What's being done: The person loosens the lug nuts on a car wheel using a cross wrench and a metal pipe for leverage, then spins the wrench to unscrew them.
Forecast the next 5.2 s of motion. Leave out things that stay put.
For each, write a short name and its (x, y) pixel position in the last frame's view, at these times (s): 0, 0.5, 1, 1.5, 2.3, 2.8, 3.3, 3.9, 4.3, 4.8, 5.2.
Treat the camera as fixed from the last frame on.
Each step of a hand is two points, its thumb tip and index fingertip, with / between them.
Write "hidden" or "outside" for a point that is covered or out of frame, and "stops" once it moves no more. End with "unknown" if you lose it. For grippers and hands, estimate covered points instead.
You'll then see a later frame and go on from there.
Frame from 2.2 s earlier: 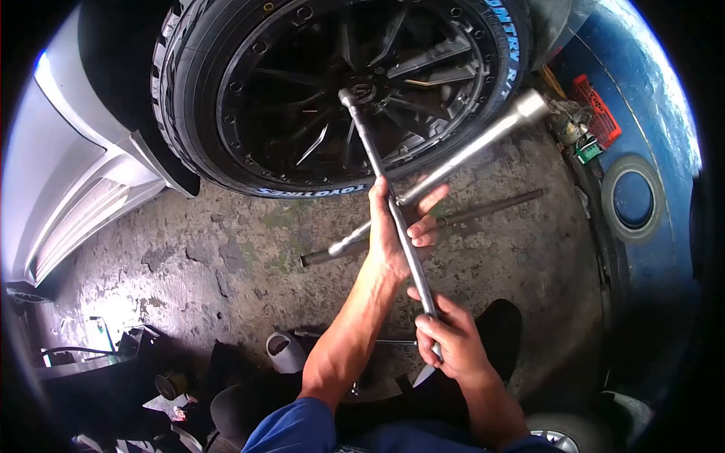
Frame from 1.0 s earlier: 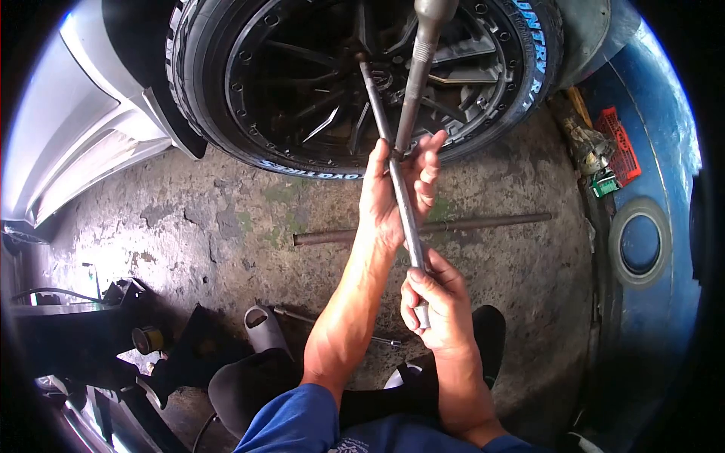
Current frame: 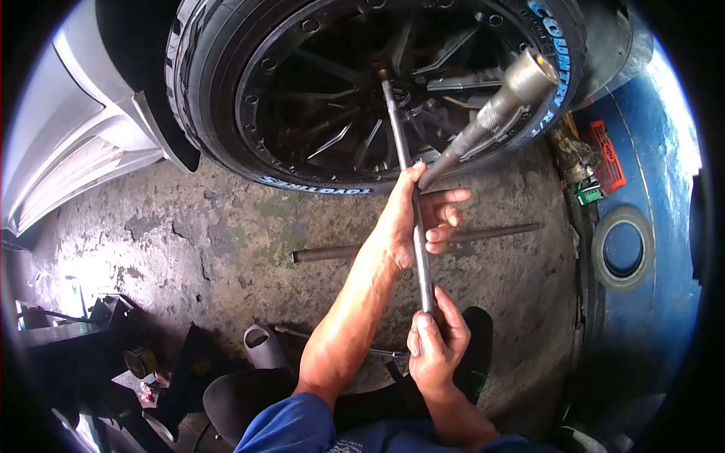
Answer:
large cross lug wrench: (415, 193) (435, 217) (458, 216) (458, 209) (475, 253) (466, 234) (457, 199) (426, 188) (468, 206) (443, 210) (458, 185)
left hand: (413, 162)/(463, 198) (532, 100)/(516, 67) (534, 78)/(528, 75) (541, 76)/(519, 96) (523, 152)/(509, 178) (313, 217)/(354, 226) (253, 207)/(291, 204) (266, 211)/(277, 194) (237, 144)/(282, 95) (318, 89)/(347, 50) (259, 211)/(276, 188)
right hand: (423, 315)/(431, 286) (410, 316)/(395, 291) (418, 315)/(402, 290) (406, 315)/(394, 290) (448, 343)/(436, 324) (458, 321)/(454, 298) (459, 299)/(464, 275) (451, 297)/(454, 277) (493, 295)/(485, 274) (455, 293)/(444, 286) (512, 294)/(496, 270)

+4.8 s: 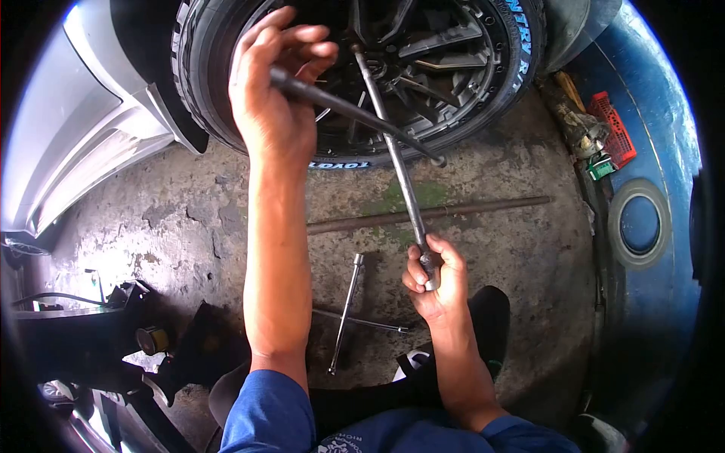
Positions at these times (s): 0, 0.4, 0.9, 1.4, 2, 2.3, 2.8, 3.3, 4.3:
large cross lug wrench: (387, 129) (413, 116) (405, 124) (383, 139) (394, 121) (383, 145) (393, 131) (372, 131) (378, 131)
left hand: (253, 40)/(279, 17) (244, 159)/(259, 142) (343, 180)/(348, 180) (423, 127)/(444, 128) (404, 108)/(410, 96) (392, 132)/(397, 116) (400, 116)/(403, 92) (374, 114)/(375, 80) (380, 106)/(387, 85)
right hand: (437, 236)/(425, 230) (492, 227)/(471, 202) (477, 232)/(476, 205) (402, 260)/(416, 233) (424, 251)/(451, 200) (399, 254)/(404, 237) (412, 251)/(414, 240) (396, 252)/(399, 221) (436, 288)/(465, 251)

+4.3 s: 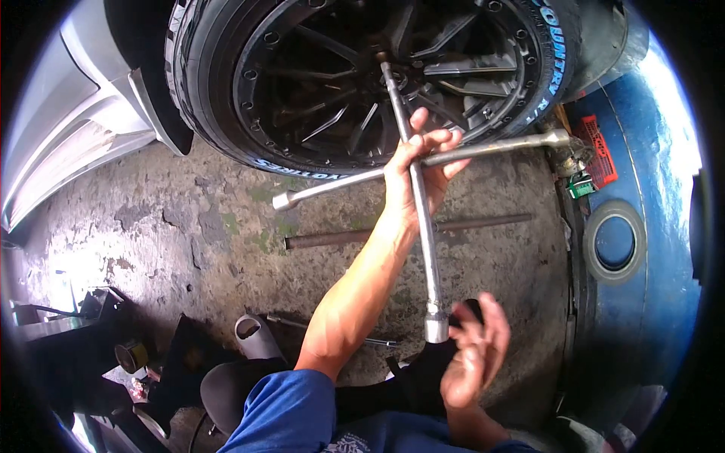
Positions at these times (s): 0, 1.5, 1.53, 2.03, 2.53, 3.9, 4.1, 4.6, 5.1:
large cross lug wrench: (413, 164) (411, 167) (412, 167) (411, 164) (414, 164) (394, 163) (392, 164) (415, 152) (406, 158)
left hand: (418, 137)/(424, 111) (415, 137)/(422, 124) (415, 136)/(423, 123) (413, 135)/(421, 123) (418, 135)/(428, 124) (315, 408)/(292, 393) (419, 266)/(368, 259) (391, 238)/(373, 249) (443, 246)/(424, 214)
right hand: (465, 331)/(486, 292) (495, 361)/(521, 328) (494, 344)/(523, 312) (467, 331)/(493, 299) (463, 309)/(483, 285) (561, 383)/(557, 374) (582, 327)/(577, 317) (519, 109)/(505, 115) (500, 215)/(486, 196)

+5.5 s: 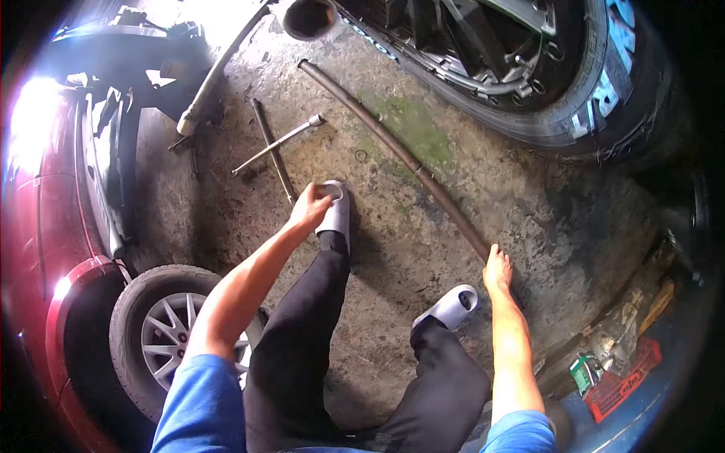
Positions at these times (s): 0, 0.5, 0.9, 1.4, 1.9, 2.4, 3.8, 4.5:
long rusty metal pipe: (421, 173) (464, 309) (529, 383) (553, 401) (581, 414) (613, 434) hidden hidden
left hand: (329, 197)/(324, 186) (419, 216)/(429, 227) outside unknown
right hand: (491, 265)/(496, 250) outside unknown

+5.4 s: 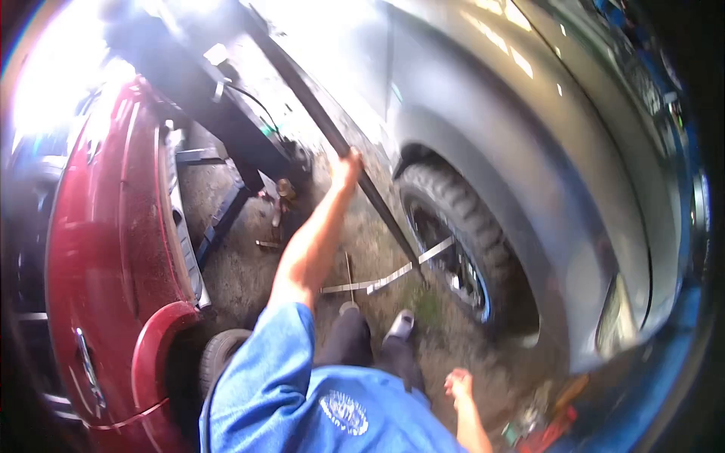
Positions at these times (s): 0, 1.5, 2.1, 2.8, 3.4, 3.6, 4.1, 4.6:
large cross lug wrench: (415, 264) (394, 329) (424, 314) (436, 302) (431, 293) (430, 288) (441, 277) (450, 290)
long rusty metal pipe: (343, 153) (338, 230) (352, 207) (342, 214) stops
left hand: (357, 150)/(355, 148) (329, 181)/(329, 181) (336, 174)/(335, 172) (396, 255)/(404, 255) (439, 287)/(442, 286) (440, 281)/(441, 281) (410, 297)/(418, 280) (413, 306)/(416, 305)
right hand: (449, 373)/(453, 368) (376, 304)/(370, 307) (398, 305)/(392, 308) (407, 299)/(399, 301) (418, 292)/(409, 291) (417, 291)/(409, 292) (448, 346)/(455, 333) (339, 237)/(344, 230)

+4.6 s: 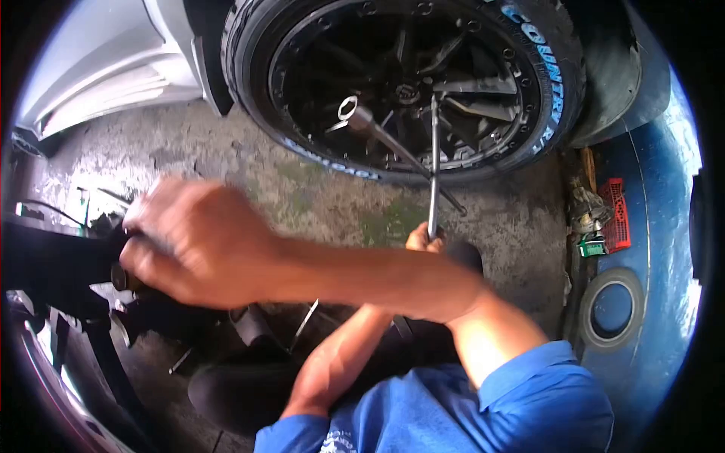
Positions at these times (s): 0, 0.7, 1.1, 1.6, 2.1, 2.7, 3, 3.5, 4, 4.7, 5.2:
large cross lug wrench: (435, 179) (410, 206) (410, 186) (409, 183) (407, 185) (395, 213) (384, 185) (380, 182) (378, 180) (373, 179) (372, 188)
left hand: (442, 238)/(441, 231) (419, 270)/(416, 263) (421, 245)/(421, 239) (418, 237)/(419, 233) (415, 232)/(413, 227) (410, 265)/(407, 258) (398, 242)/(395, 236) (388, 229)/(388, 226) (387, 218)/(385, 215) (378, 209)/(376, 201) (380, 224)/(378, 220)
right hand: (149, 252)/(152, 218) (400, 185)/(399, 193) (398, 166)/(399, 175) (403, 149)/(408, 159) (349, 140)/(354, 129) (397, 215)/(417, 220) (388, 186)/(405, 197) (385, 166)/(389, 195) (472, 73)/(454, 52) (248, 162)/(270, 152) (399, 190)/(417, 188)

